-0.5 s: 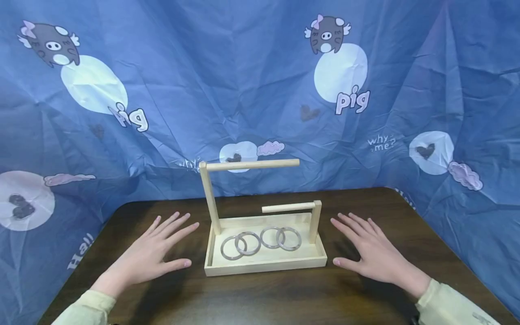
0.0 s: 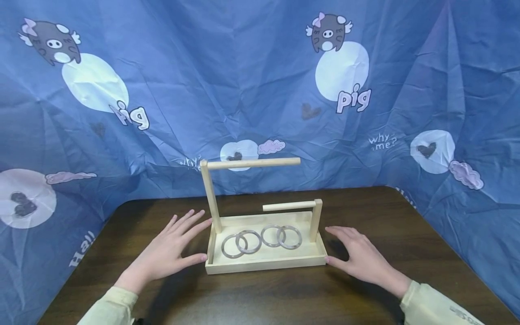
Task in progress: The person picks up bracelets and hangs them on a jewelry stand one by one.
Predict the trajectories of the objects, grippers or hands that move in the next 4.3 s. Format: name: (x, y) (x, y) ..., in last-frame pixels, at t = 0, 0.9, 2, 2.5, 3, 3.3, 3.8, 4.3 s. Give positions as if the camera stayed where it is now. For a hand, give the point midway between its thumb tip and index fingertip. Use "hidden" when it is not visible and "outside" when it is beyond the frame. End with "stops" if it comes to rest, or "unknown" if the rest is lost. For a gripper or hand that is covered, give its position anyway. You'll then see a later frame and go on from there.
pale purple bangle: (249, 241) (249, 241) (249, 241) (249, 241) (251, 241) (250, 239) (244, 232) (244, 226)
left hand: (211, 234) (236, 223) (254, 232) (252, 238) (254, 237) (251, 236) (248, 229) (249, 223)

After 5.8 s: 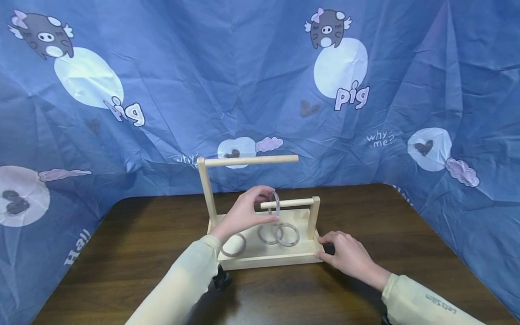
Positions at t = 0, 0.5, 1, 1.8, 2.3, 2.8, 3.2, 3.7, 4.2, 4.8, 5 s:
pale purple bangle: (274, 206) (285, 202) (294, 203) (294, 207) stops
left hand: (273, 202) (284, 199) (292, 200) (292, 203) (292, 203) (290, 202) (286, 202) (280, 202) (269, 204) (257, 215) (261, 217)

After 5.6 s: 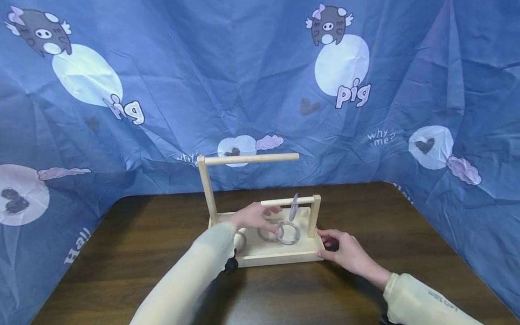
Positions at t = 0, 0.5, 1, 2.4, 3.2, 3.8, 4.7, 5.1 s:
pale purple bangle: (288, 233) (288, 233) (287, 233) (268, 226) (255, 219) (251, 208) (268, 204) (274, 204)
left hand: (277, 219) (286, 226) (286, 230) (268, 223) (257, 215) (253, 204) (268, 200) (274, 201)

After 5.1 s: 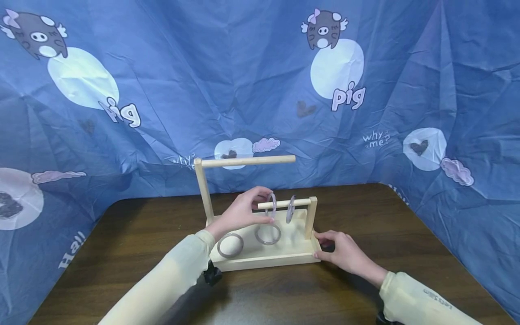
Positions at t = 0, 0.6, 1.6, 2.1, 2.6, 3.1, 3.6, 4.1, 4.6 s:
left hand: (270, 204) (276, 203) (277, 206) (277, 206) (278, 206) (275, 206) (258, 207) (243, 212) (225, 222)

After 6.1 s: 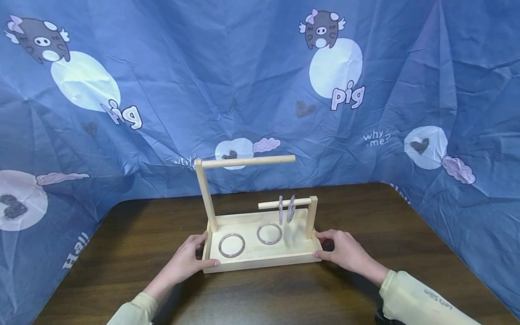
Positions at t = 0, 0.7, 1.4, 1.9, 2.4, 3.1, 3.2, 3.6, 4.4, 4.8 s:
pale purple bangle: (269, 234) (269, 234) (269, 234) (269, 234) (266, 238) (255, 239) (252, 240) (242, 240) (234, 239) (243, 216)
right hand: (309, 238) (290, 236) (267, 229) (260, 233) (260, 239) (248, 234) (246, 234) (236, 236) (228, 234) (239, 212)

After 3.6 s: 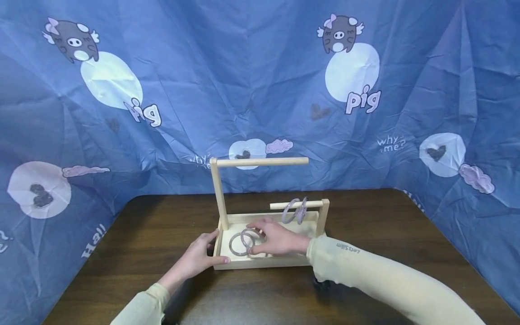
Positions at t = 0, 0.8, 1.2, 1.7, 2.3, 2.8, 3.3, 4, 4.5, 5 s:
pale purple bangle: (253, 239) (246, 237) (257, 215) (286, 181) (315, 160) (305, 160) (291, 162) (270, 160) (257, 162) (253, 166)
right hand: (247, 235) (241, 233) (252, 211) (280, 180) (309, 158) (299, 160) (285, 161) (264, 160) (253, 161) (248, 165)

